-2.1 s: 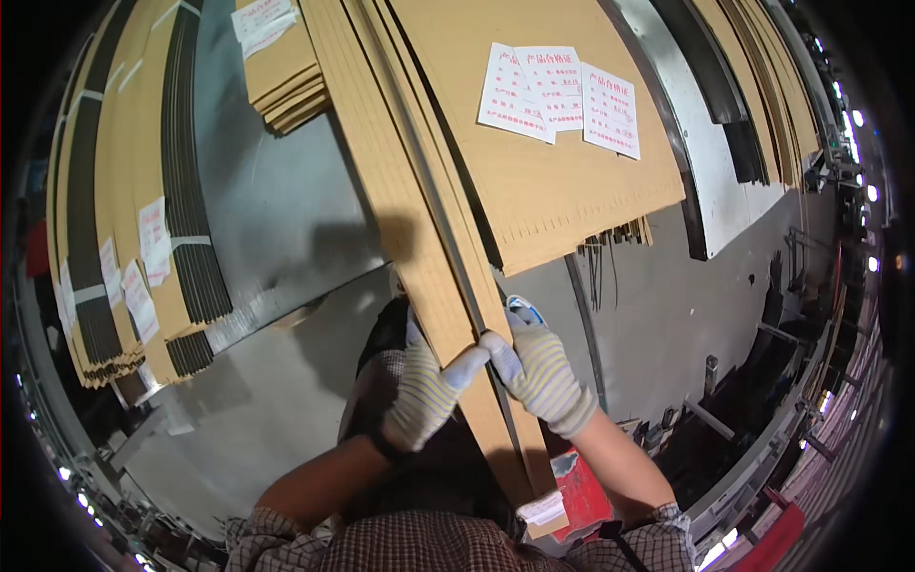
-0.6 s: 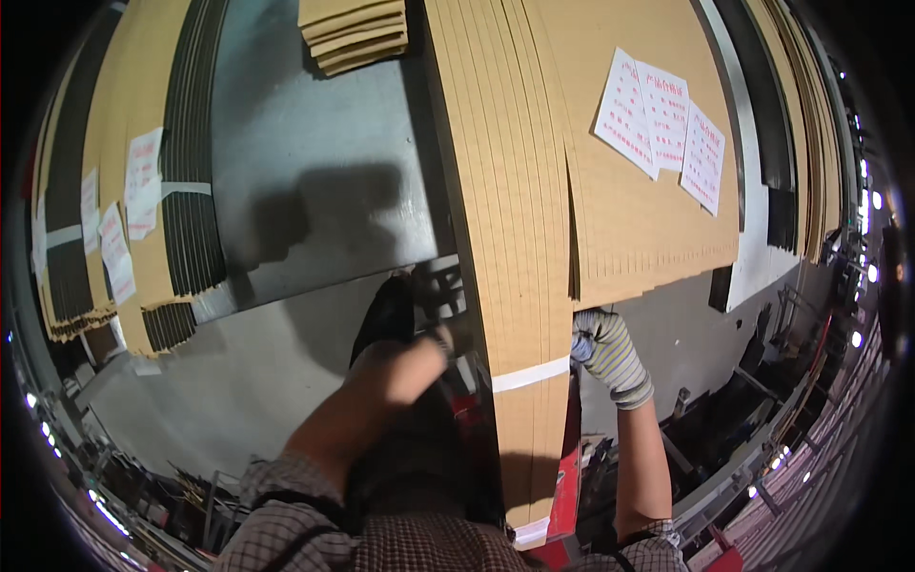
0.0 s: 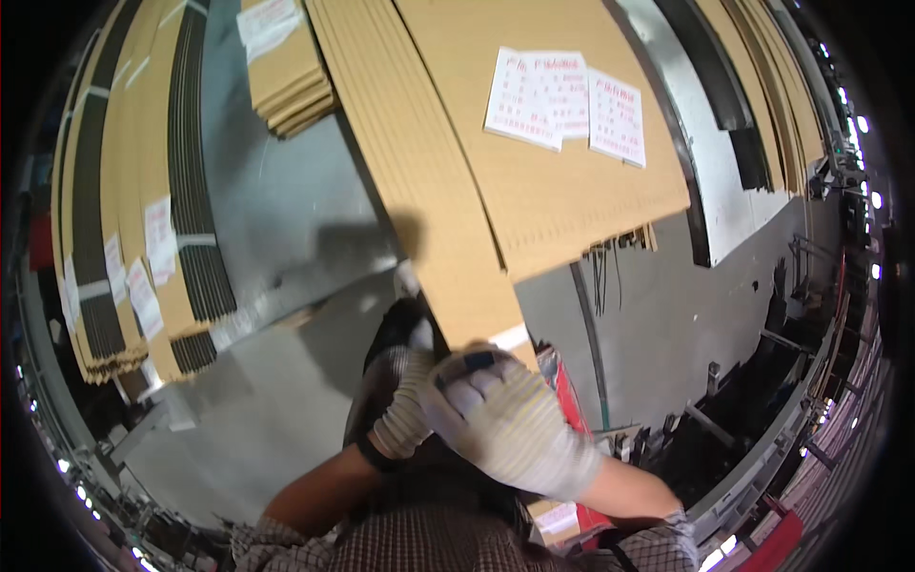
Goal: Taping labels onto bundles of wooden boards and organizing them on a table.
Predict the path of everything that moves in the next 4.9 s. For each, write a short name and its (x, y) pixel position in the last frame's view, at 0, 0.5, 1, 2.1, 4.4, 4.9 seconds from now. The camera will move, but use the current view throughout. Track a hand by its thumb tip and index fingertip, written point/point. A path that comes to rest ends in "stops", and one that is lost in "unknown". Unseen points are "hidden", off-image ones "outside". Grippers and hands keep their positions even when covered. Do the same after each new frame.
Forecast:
bundle of tan boards: (443, 243) (451, 260) (518, 422) (498, 381) (400, 507) (507, 536)
roll of white tape: (472, 375) (545, 314) (582, 311) (493, 420) hidden hidden
left hand: (445, 341)/(466, 327) (470, 361)/(461, 307) (475, 369)/(445, 326) (462, 422)/(465, 399) (390, 545)/(410, 518) (458, 534)/(519, 497)
right hand: (460, 413)/(458, 384) (518, 342)/(529, 320) (534, 348)/(548, 318) (475, 422)/(531, 367) (407, 495)/(407, 484) (568, 548)/(573, 524)

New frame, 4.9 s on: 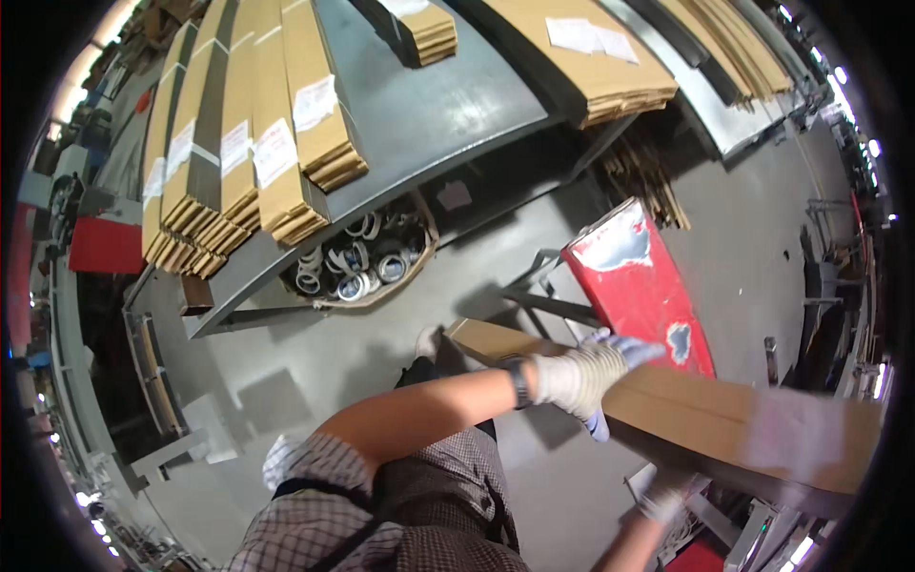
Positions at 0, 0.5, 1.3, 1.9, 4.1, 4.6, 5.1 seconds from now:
bundle of tan boards: (658, 408) (551, 172) (345, 40) stops
bundle of tan boards: hidden hidden hidden (526, 13) (579, 48) (561, 58) (581, 83)
roll of white tape: hidden hidden hidden hidden (566, 247) (668, 151) hidden
white label with red print: (566, 34) (566, 34) (566, 34) (568, 40) (623, 160) (615, 172) (700, 227)
left hand: (596, 438)/(656, 350) (573, 313)/(618, 271) (447, 12)/(440, 6) (566, 106)/(560, 63) (585, 236)/(584, 228) (640, 190)/(612, 185) (642, 218)/(625, 199)
right hand: (711, 452)/(704, 432) (684, 491)/(686, 473) (630, 247)/(620, 251) (666, 331)/(671, 347) (622, 203)/(647, 149) (661, 162)/(655, 163) (660, 186)/(686, 211)

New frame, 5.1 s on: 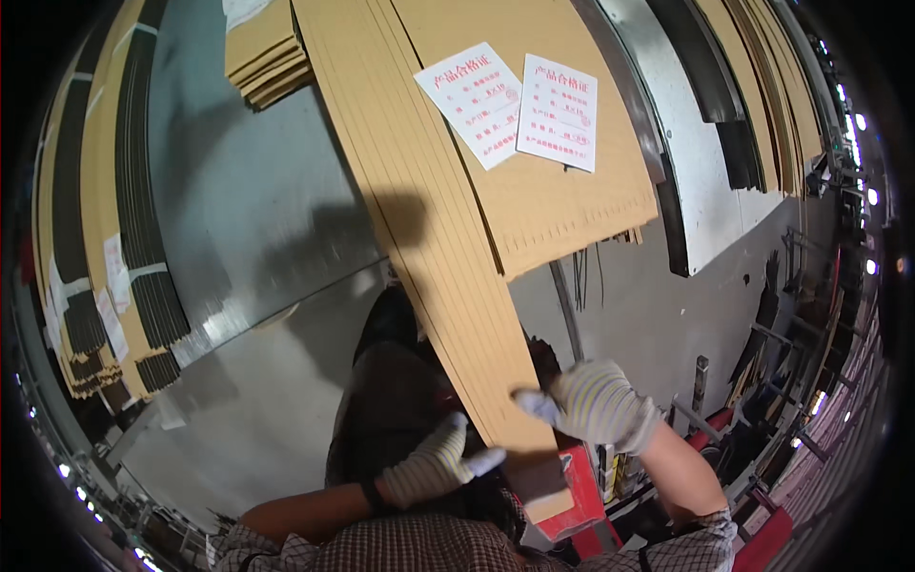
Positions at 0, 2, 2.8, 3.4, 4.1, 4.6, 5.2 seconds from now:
bundle of tan boards: (429, 243) (437, 234) (500, 402) (507, 393) (529, 451) (526, 431) (499, 571)
roll of white tape: hidden (545, 319) (515, 455) (428, 383) (571, 308) hidden hidden
white label with red print: (538, 478) (547, 523) hidden hidden hidden (575, 567) (537, 568)
left hand: (482, 424)/(480, 379) (461, 374)/(442, 313) (436, 487)/(425, 479) (447, 380)/(457, 362) (500, 373)/(522, 346) (554, 496)/(569, 486) (410, 567)/(446, 529)
right hand: (524, 396)/(565, 402) (512, 329)/(526, 330) (515, 463)/(506, 442) (483, 416)/(544, 352) (572, 328)/(565, 331) (568, 562)/(567, 554) outside

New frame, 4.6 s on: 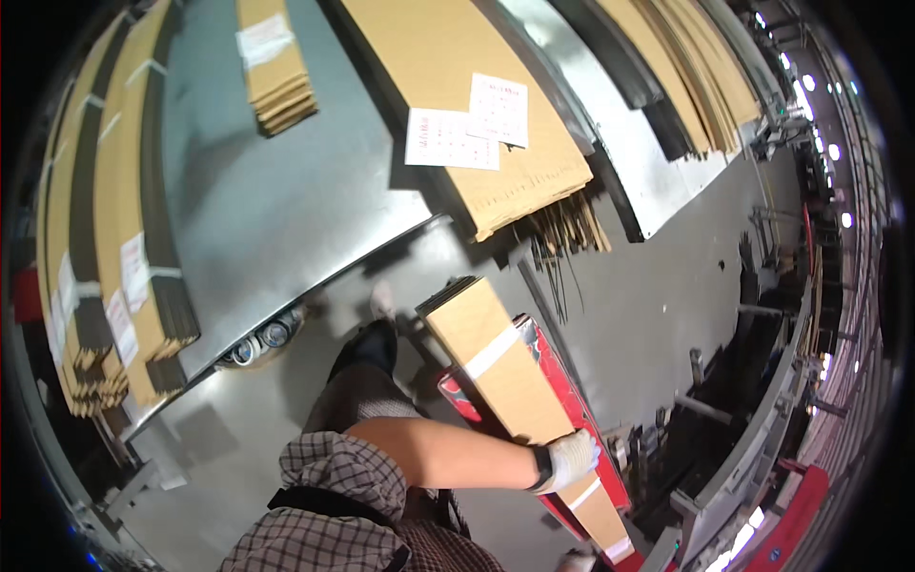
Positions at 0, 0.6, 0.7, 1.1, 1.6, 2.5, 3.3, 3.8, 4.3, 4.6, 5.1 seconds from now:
bundle of tan boards: (536, 415) (538, 555) (451, 547) (396, 516) (517, 537) (179, 153) (187, 159) stops
bundle of tan boards: hidden hidden hidden hidden hidden hidden (437, 43) (438, 50) (472, 95) (477, 126) (477, 126)
roll of white tape: hidden hidden hidden hidden hidden (392, 444) (507, 324) (564, 256) (534, 262) (623, 240) (581, 255)
white label with red print: (618, 549) (578, 551) (586, 555) (613, 567) outside (180, 289) (189, 248) stops
white label with red print: (452, 140) (452, 140) (452, 140) (452, 140) (452, 140) (452, 140) (452, 140) (454, 144) (497, 234) (531, 251) (531, 251)
left hand: (578, 477)/(591, 465) (441, 567)/(474, 499) outside/(460, 515) (404, 544)/(415, 510) (474, 531)/(533, 475) (253, 161)/(239, 156) (528, 181)/(527, 139) (451, 140)/(464, 160) (502, 251)/(490, 252) (502, 327)/(481, 307) (470, 248)/(492, 240)
right hand: (608, 558)/(605, 552) outside/(620, 571) (491, 501)/(474, 485) (442, 474)/(423, 469) (613, 560)/(615, 544) (387, 455)/(375, 436) (582, 401)/(586, 409) (562, 250)/(553, 249) (524, 293)/(515, 276) (623, 289)/(598, 259) (564, 276)/(562, 275)

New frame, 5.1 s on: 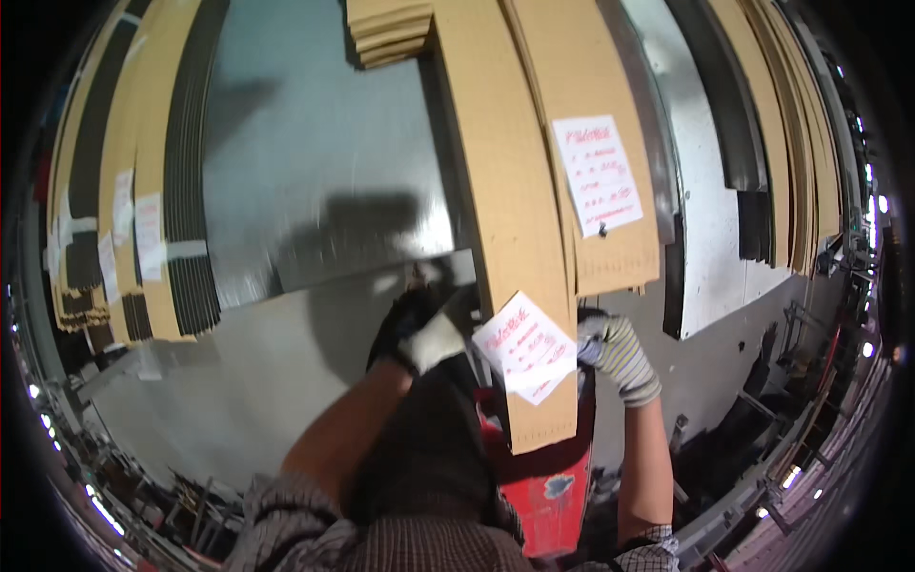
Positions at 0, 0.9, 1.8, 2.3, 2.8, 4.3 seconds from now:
bundle of tan boards: (508, 179) (472, 160) (503, 257) stops
roll of white tape: (592, 327) (606, 353) (536, 453) (579, 319) (514, 391) (615, 332)
white label with red print: (526, 347) (495, 346) (529, 491) (540, 543) (540, 543) hidden
left hand: (472, 277)/(499, 278) (511, 404)/(502, 346) (485, 478)/(484, 455) (497, 318)/(503, 309) (494, 382)/(488, 368) (472, 387)/(460, 391)
right hand: (564, 346)/(563, 340) (568, 392)/(564, 383) (511, 496)/(487, 459) (560, 334)/(565, 319) (471, 455)/(493, 402) (585, 365)/(584, 357)

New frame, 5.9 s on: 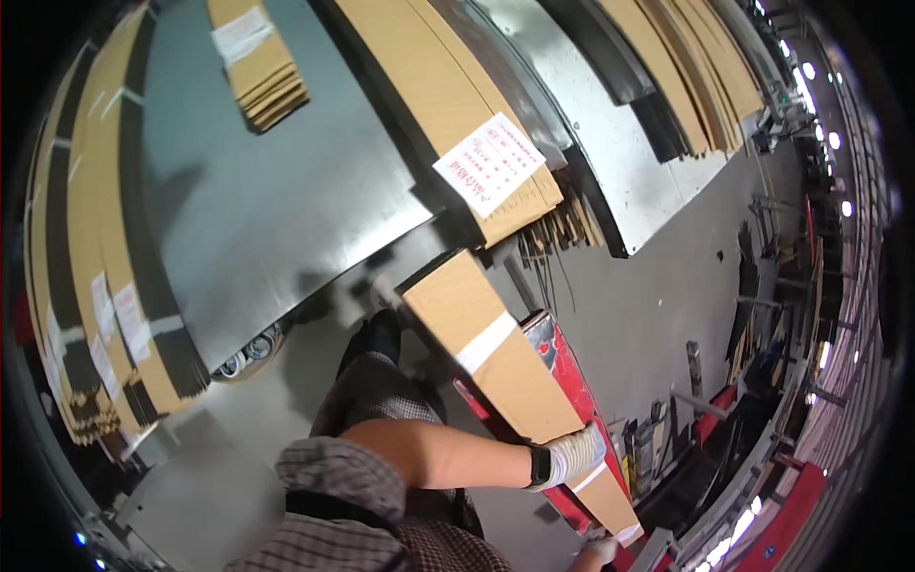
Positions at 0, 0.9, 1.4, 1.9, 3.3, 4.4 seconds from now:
bundle of tan boards: (536, 408) (435, 504) (485, 526) (156, 165) (163, 136) (163, 136)
bundle of tan boards: (422, 79) (422, 79) (422, 79) (422, 79) (422, 79) (427, 161)
roll of white tape: hidden hidden hidden (436, 376) (585, 247) (575, 281)
white label with red print: (628, 535) outside outside (162, 269) (141, 240) (141, 240)
white label with red print: (489, 166) (489, 166) (489, 166) (489, 166) (489, 166) (503, 290)
left hand: (583, 453)/(592, 444) (404, 461)/(436, 447) (519, 534)/(563, 502) (232, 272)/(220, 257) (440, 387)/(436, 385) (502, 339)/(476, 308)
right hand: (618, 525)/(615, 520) (455, 467)/(447, 440) outside/(680, 556) (433, 379)/(423, 359) (576, 322)/(571, 305) (540, 328)/(530, 311)

